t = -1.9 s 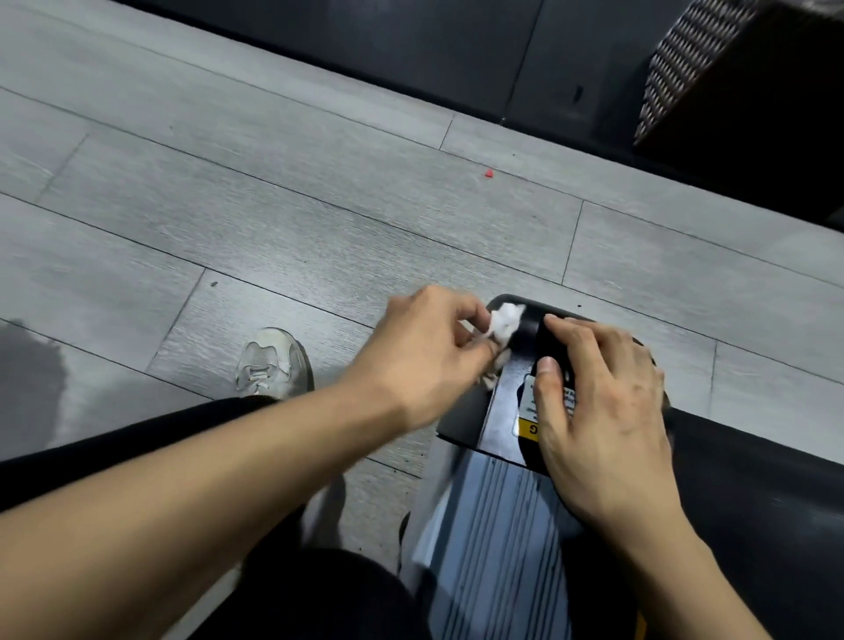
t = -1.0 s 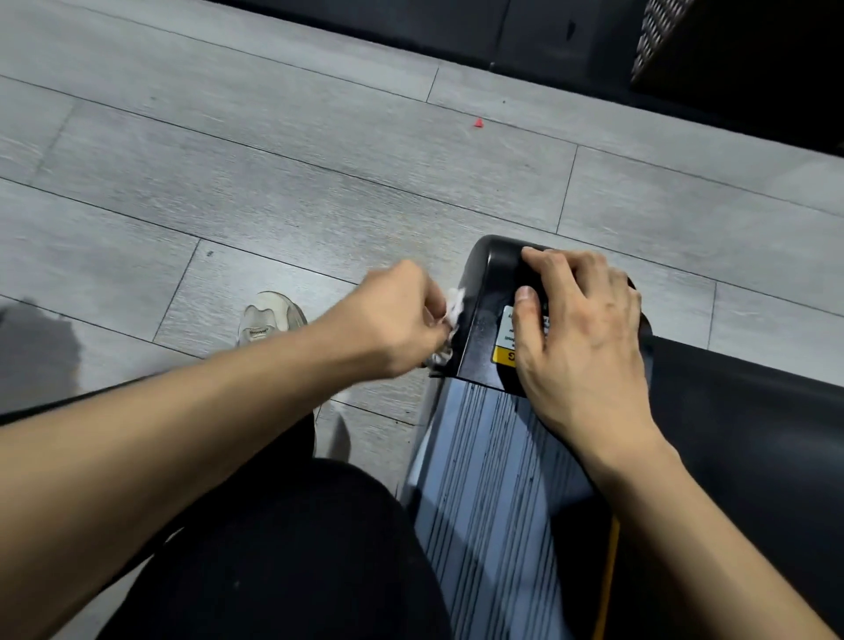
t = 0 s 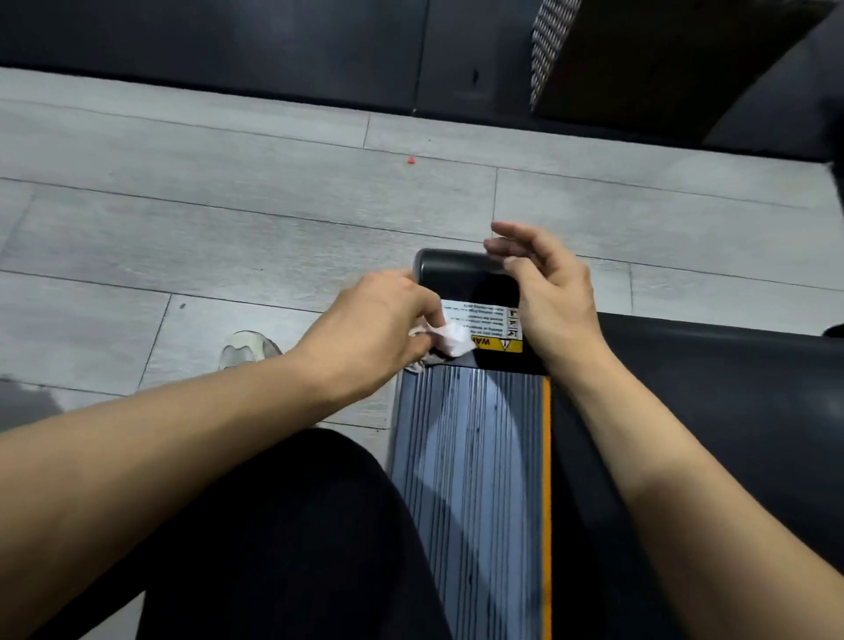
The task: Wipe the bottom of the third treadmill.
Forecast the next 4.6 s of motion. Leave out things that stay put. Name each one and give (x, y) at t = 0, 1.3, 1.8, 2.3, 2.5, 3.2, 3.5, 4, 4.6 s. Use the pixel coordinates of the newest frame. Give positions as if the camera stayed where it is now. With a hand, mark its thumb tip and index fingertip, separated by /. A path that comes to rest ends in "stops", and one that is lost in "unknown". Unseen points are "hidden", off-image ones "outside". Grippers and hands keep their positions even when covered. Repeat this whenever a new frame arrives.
crumpled white wipe: (451, 339) (544, 284) (546, 282) (532, 317) (516, 283) (517, 297) (494, 253) (515, 290) (507, 255)
left hand: (436, 335)/(445, 326) (503, 341)/(518, 274) (505, 338)/(519, 271) (507, 345)/(490, 268) (493, 343)/(481, 262) stops
right hand: (515, 266)/(495, 233) (560, 286)/(544, 281) (553, 280)/(537, 278) (532, 352)/(526, 321) (519, 299)/(513, 283) (530, 325)/(519, 313) (505, 246)/(501, 254) (528, 331)/(519, 313) (525, 255)/(512, 254)

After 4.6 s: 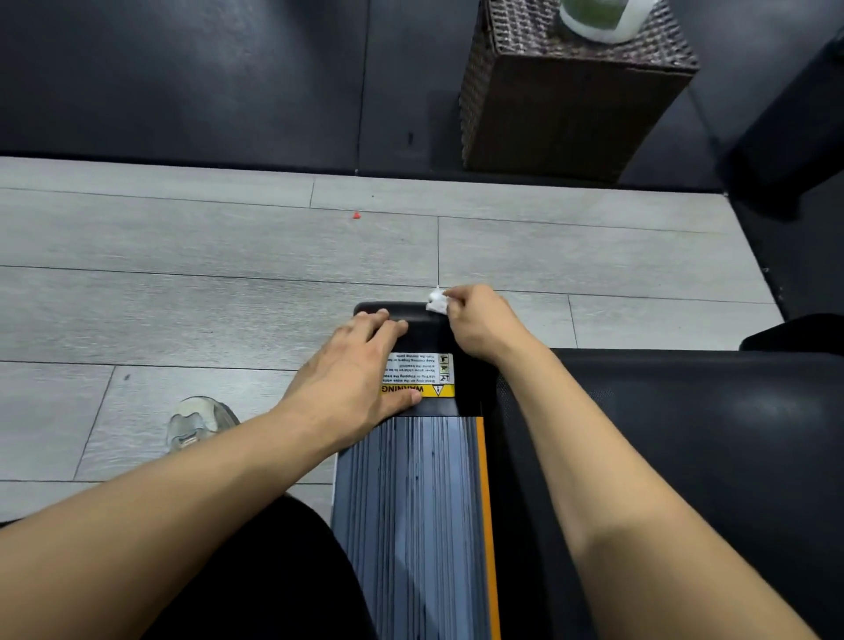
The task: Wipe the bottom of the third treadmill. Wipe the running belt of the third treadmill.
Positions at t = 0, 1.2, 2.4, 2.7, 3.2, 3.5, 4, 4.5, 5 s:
crumpled white wipe: (438, 302) (439, 377) outside outside hidden hidden hidden hidden hidden
left hand: (424, 389)/(407, 315) (391, 448)/(411, 398) outside outside outside outside unknown
right hand: (452, 302)/(443, 300) (451, 422)/(449, 386) outside outside unknown

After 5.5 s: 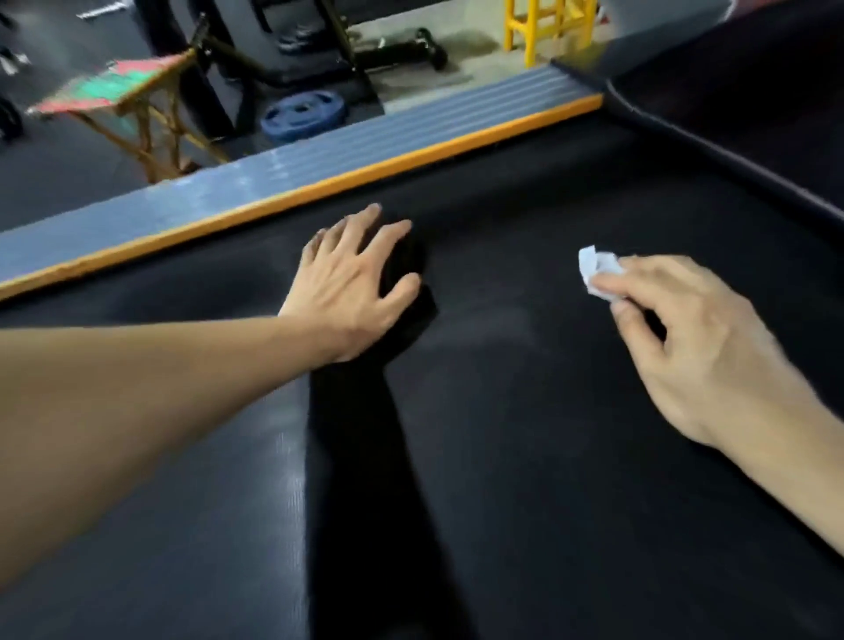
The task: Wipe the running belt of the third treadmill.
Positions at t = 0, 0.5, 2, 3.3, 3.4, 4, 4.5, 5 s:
crumpled white wipe: (599, 272) (607, 187) (583, 135) (471, 179) (512, 158) (675, 154) (728, 189) (761, 221)
left hand: (416, 284)/(410, 234) (412, 267)/(408, 215) (416, 271)/(407, 223) (415, 269)/(404, 222) (415, 268)/(406, 220) (413, 264)/(405, 217) (477, 354)/(439, 286) (482, 354)/(441, 285)
right hand: (625, 306)/(599, 282) (647, 211)/(615, 203) (596, 137)/(598, 143) (481, 199)/(461, 202) (516, 176)/(497, 179) (682, 175)/(660, 181) (735, 211)/(694, 208) (790, 256)/(747, 239)

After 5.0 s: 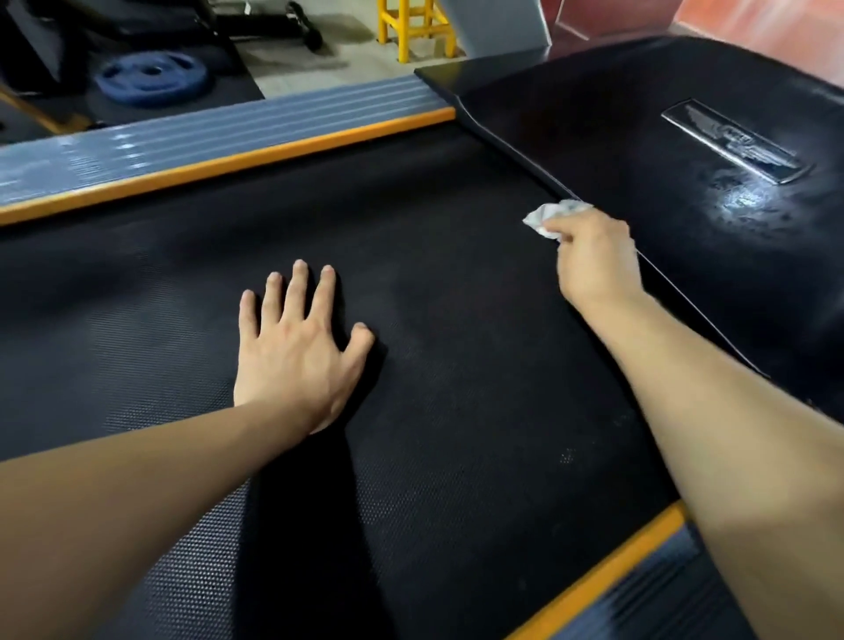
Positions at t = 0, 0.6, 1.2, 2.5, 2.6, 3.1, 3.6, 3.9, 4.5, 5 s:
crumpled white wipe: (553, 218) (466, 290) (514, 319) (548, 455) (638, 397) (650, 405) (443, 412) (311, 329) (209, 187) (252, 185)
left hand: (362, 322)/(325, 267) (359, 319)/(322, 264) (358, 319)/(320, 266) (503, 508)/(490, 397) (503, 508)/(490, 397) (499, 497)/(488, 399) (240, 451)/(244, 367) (166, 358)/(171, 294) (175, 341)/(168, 282) (178, 343)/(169, 283)
right hand: (568, 242)/(547, 230) (481, 322)/(444, 318) (535, 356)/(490, 341) (581, 470)/(548, 461) (665, 415)/(633, 404) (680, 423)/(658, 410) (474, 425)/(450, 403) (353, 344)/(322, 346) (212, 201)/(214, 215) (255, 183)/(244, 186)

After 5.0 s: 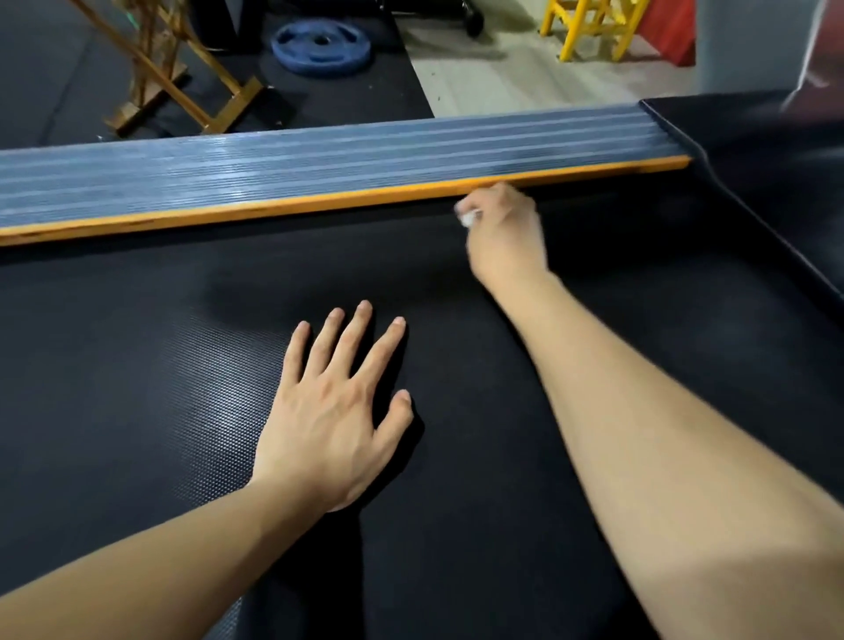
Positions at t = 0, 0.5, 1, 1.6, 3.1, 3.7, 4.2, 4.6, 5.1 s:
crumpled white wipe: (470, 215) (517, 214) (531, 234) (575, 275) (622, 359) (640, 409) (635, 463) (682, 557) outside
left hand: (404, 389)/(398, 318) (405, 388)/(394, 314) (402, 383)/(350, 304) (399, 383)/(351, 301) (312, 539)/(260, 444) (299, 536)/(260, 445) (289, 525)/(256, 446) stops
right hand: (476, 215)/(458, 213) (517, 225)/(508, 228) (542, 251)/(528, 250) (587, 310)/(566, 283) (637, 414)/(604, 377) (651, 466)/(612, 423) (651, 530)/(610, 487) (665, 602)/(651, 542) outside

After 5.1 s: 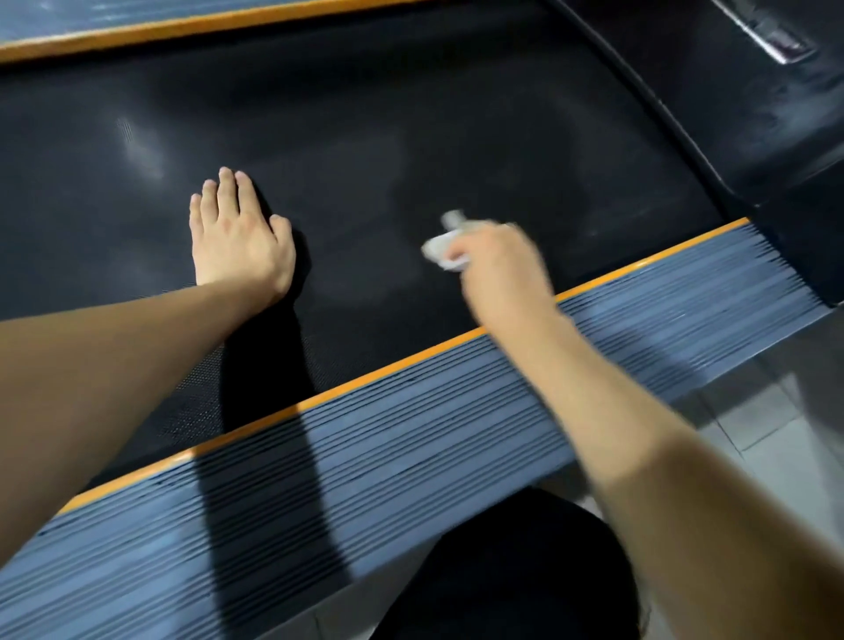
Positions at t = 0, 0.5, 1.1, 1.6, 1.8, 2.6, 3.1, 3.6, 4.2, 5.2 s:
crumpled white wipe: (450, 243) (384, 295) (325, 284) (221, 105) (197, 4) (60, 75) (98, 78) (246, 70) (223, 86) (197, 139)
left hand: (268, 216)/(231, 177) (267, 221)/(234, 182) (139, 268)/(125, 222) (48, 187)/(24, 151) (47, 189)/(19, 151) (48, 189)/(16, 147) (51, 190)/(6, 148) (50, 190)/outside (28, 200)/outside (35, 305)/outside
right hand: (443, 267)/(449, 277) (394, 307)/(390, 300) (346, 318)/(321, 316) (241, 131)/(236, 141) (218, 30)/(205, 41) (73, 99)/(61, 105) (100, 89)/(93, 91) (250, 93)/(248, 102) (236, 93)/(235, 93) (183, 155)/(200, 164)

